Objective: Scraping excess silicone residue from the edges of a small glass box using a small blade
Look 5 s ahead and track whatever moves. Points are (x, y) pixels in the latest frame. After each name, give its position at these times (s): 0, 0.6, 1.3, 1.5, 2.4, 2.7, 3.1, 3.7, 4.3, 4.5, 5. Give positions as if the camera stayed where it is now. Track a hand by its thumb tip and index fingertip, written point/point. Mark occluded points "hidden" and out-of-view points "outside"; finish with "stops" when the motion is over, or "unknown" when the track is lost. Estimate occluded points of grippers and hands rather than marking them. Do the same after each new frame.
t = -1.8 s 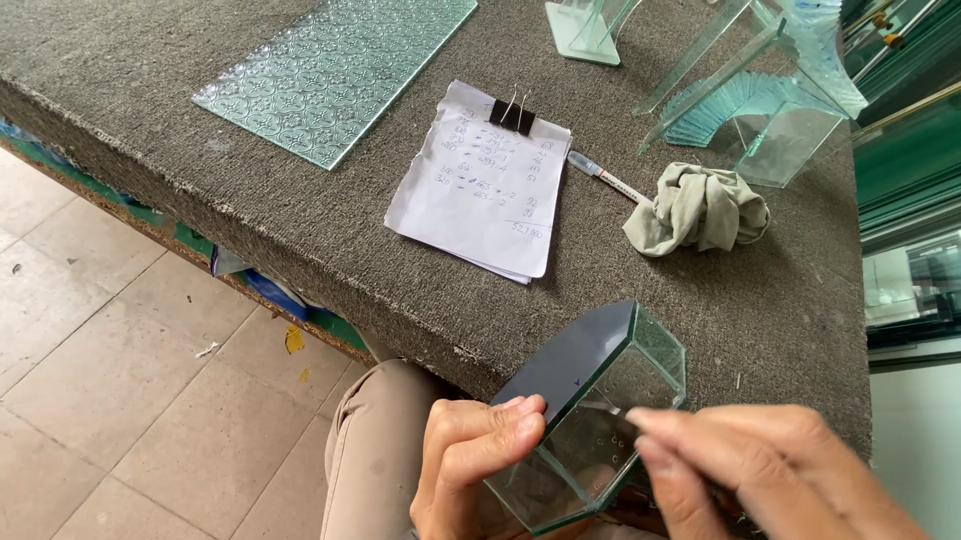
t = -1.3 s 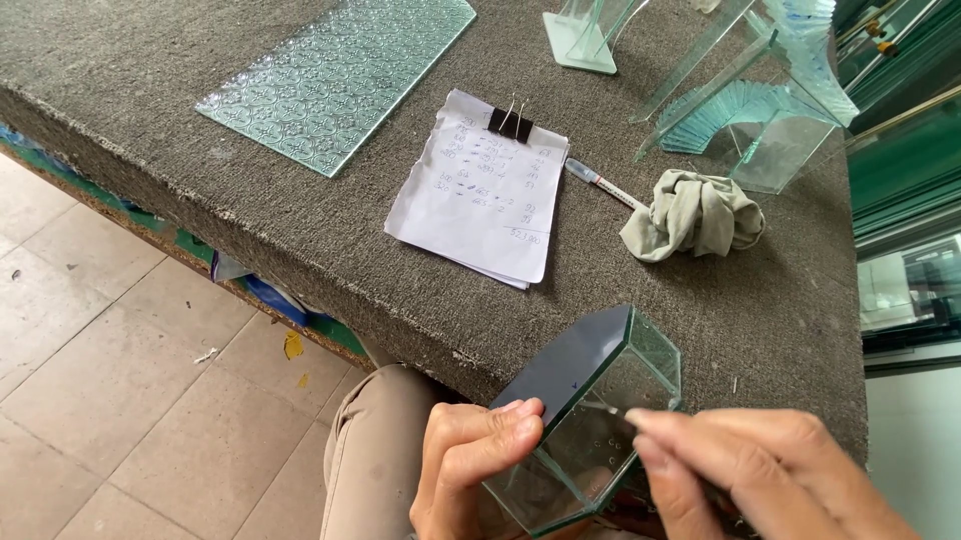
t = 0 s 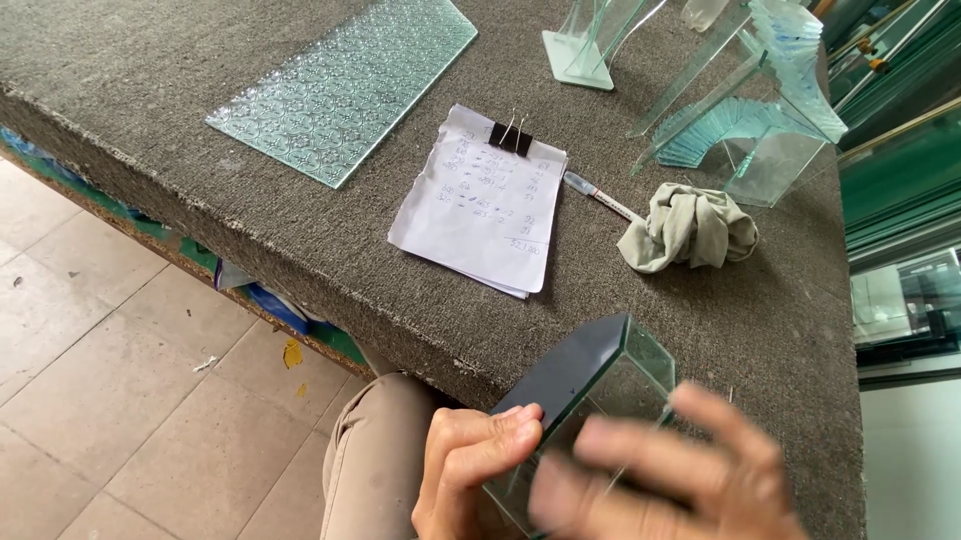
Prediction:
small metal blade: hidden (633, 407) (679, 393) (686, 389) hidden hidden (649, 374) (602, 412) (615, 391) (605, 401) (608, 393)
left hand: (524, 486)/(537, 426) (553, 525)/(535, 430) (594, 466)/(551, 393) (591, 446)/(588, 392) (571, 474)/(519, 437) (567, 479)/(517, 438) (590, 464)/(518, 437) (569, 461)/(523, 439) (574, 469)/(523, 445) (555, 451)/(523, 439) (575, 462)/(523, 444)
right hand: (596, 532)/(551, 499) (676, 417)/(655, 403) (694, 381)/(658, 390) (708, 384)/(653, 370) (637, 352)/(586, 389) (621, 367)/(572, 402) (662, 386)/(655, 362) (633, 407)/(615, 385) (644, 396)/(625, 380) (627, 419)/(609, 390) (623, 421)/(602, 385)

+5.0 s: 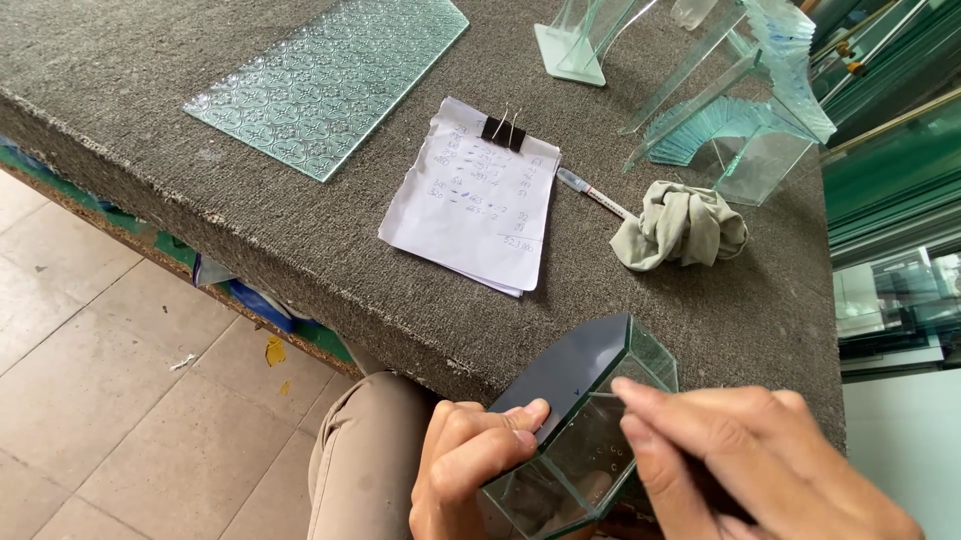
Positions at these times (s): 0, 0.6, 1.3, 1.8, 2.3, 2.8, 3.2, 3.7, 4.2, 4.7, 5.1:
small metal blade: (611, 396) (648, 398) (685, 401) (653, 377) (643, 386) (674, 357) (684, 370) (640, 416) (594, 437) (587, 447) (597, 434)
left hand: (582, 469)/(526, 449) (602, 459)/(596, 436) (571, 474)/(536, 467) (540, 476)/(525, 466) (540, 480)/(527, 465) (534, 496)/(529, 464) (541, 489)/(533, 429) (581, 460)/(562, 457) (534, 474)/(520, 466) (538, 476)/(517, 466) (540, 486)/(519, 468)
right hand: (626, 425)/(606, 388) (682, 398)/(663, 392) (716, 396)/(694, 389) (681, 372)/(666, 361) (673, 376)/(658, 368) (699, 358)/(688, 346) (708, 372)/(686, 370) (675, 416)/(650, 408) (620, 463)/(601, 423) stops

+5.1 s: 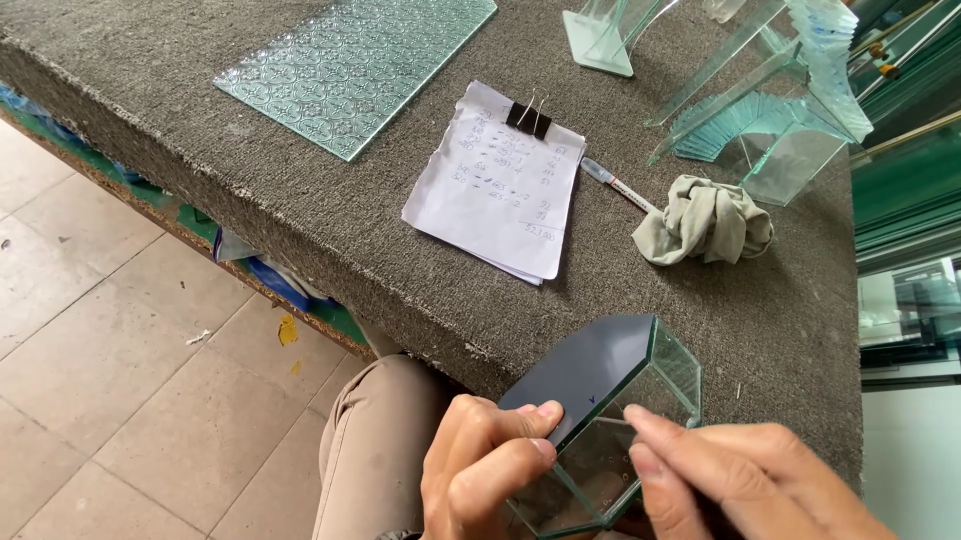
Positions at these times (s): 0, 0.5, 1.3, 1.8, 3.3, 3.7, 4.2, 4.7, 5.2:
small metal blade: (616, 423) (603, 432) (598, 438) (597, 438) (596, 442) (587, 446) (642, 432) (696, 418) (742, 406)
left hand: (563, 468)/(540, 450) (585, 458)/(539, 449) (570, 470)/(542, 451) (569, 475)/(542, 448) (579, 503)/(539, 450) (583, 514)/(534, 449) outside/(484, 439) (556, 461)/(505, 431) (616, 457)/(562, 371)
right hand: (639, 452)/(627, 413) (629, 453)/(613, 417) (623, 501)/(605, 434) (628, 466)/(606, 419) (636, 462)/(616, 414) (627, 472)/(610, 418) outside/(555, 507) unknown

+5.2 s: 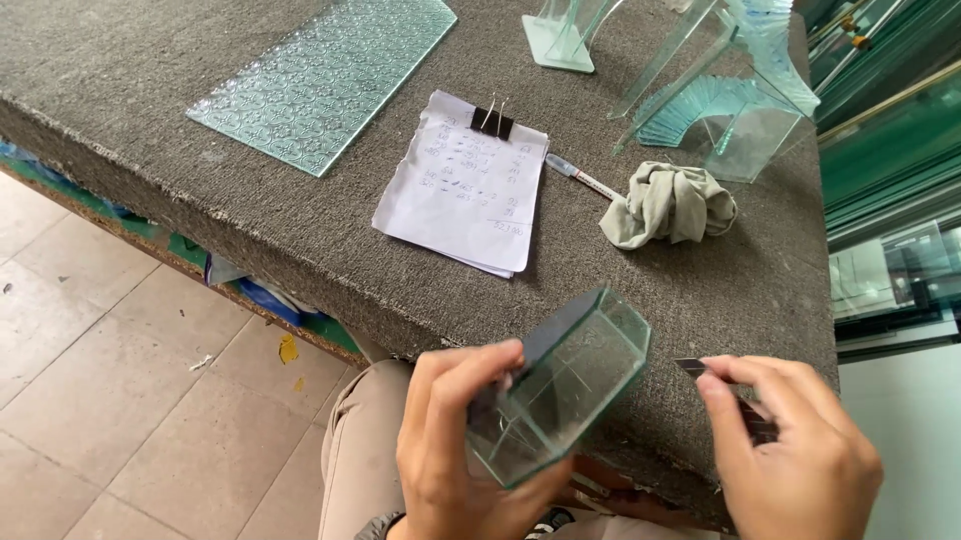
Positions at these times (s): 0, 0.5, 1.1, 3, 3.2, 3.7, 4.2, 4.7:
small polygonal glass box with a dark base: (556, 388) (549, 323) (618, 418) (563, 424) stops
small metal blade: (695, 369) (708, 419) (800, 448) (608, 395) (604, 398) (601, 402) (589, 413) (577, 422)
left hand: (565, 421)/(503, 344) (533, 303)/(489, 254) (623, 457)/(584, 414) (476, 471)/(488, 439) (474, 468)/(485, 437) (470, 466)/(487, 433) (473, 472)/(484, 440) (475, 481)/(480, 441)
right hand: (704, 372)/(698, 372) (727, 422)/(718, 415) (821, 439)/(796, 446) (779, 415)/(751, 408) (694, 399)/(664, 396) (640, 396)/(608, 395) (626, 418)/(598, 407) (614, 433)/(588, 402)

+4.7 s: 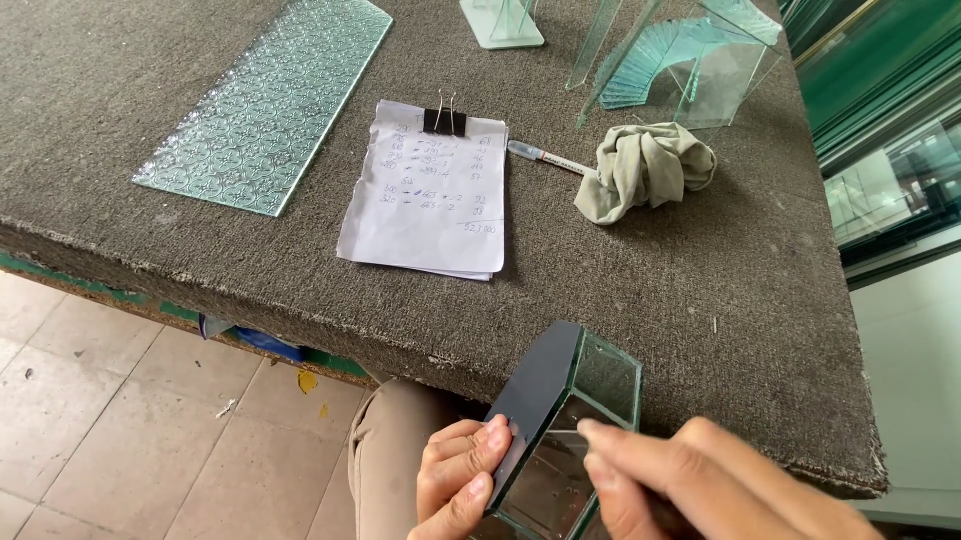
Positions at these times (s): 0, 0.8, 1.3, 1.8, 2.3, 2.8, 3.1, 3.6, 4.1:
small metal blade: (569, 436) (563, 442) (567, 439) (593, 406) (577, 432) (602, 399) (585, 422) (601, 400) (660, 315)
left hand: (482, 508)/(478, 468) (480, 508)/(480, 470) (478, 508)/(480, 471) (478, 512)/(482, 469) (479, 510)/(482, 471) (479, 501)/(484, 466) (475, 518)/(481, 470) (479, 506)/(480, 471) outside/(484, 470)
right hand: (609, 443)/(578, 413) (612, 441)/(573, 433) (618, 433)/(579, 426) (616, 425)/(577, 423) (619, 410)/(586, 415) (617, 403)/(592, 410) (619, 405)/(594, 412) (636, 385)/(610, 400) (689, 335)/(686, 346)

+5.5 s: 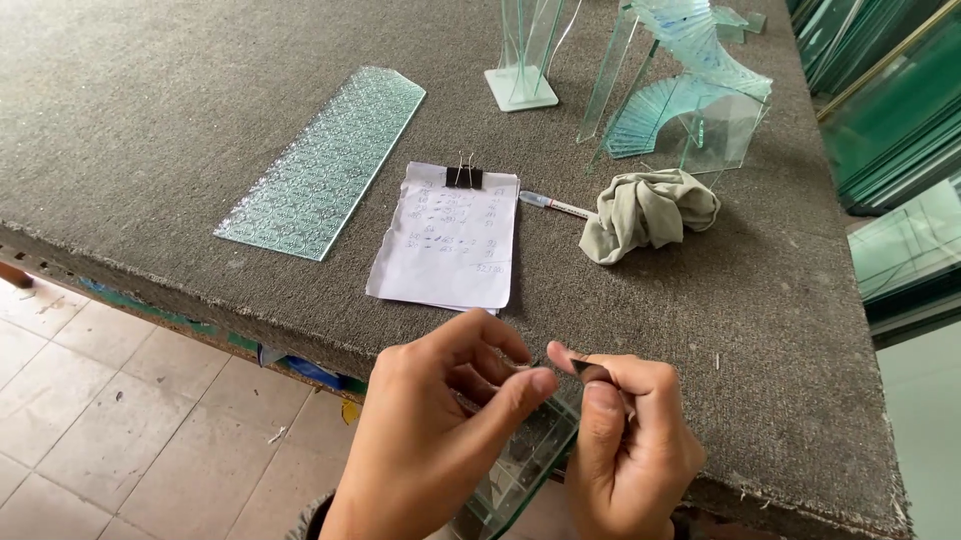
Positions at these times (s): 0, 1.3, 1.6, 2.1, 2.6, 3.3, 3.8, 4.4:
small polygonal glass box with a dark base: (508, 455) (522, 453) (534, 460) (519, 463) (523, 472) (537, 473) (551, 473) (554, 480)
small metal blade: (589, 370) hidden (687, 471) (538, 459) (558, 461) (576, 459) hidden hidden
left hand: (535, 361)/(517, 398) (548, 481)/(492, 455) (551, 487)/(503, 460) (525, 501)/(495, 473) (516, 492)/(507, 480) (526, 514)/(526, 479) (508, 502)/(538, 484) (514, 499)/(539, 487)

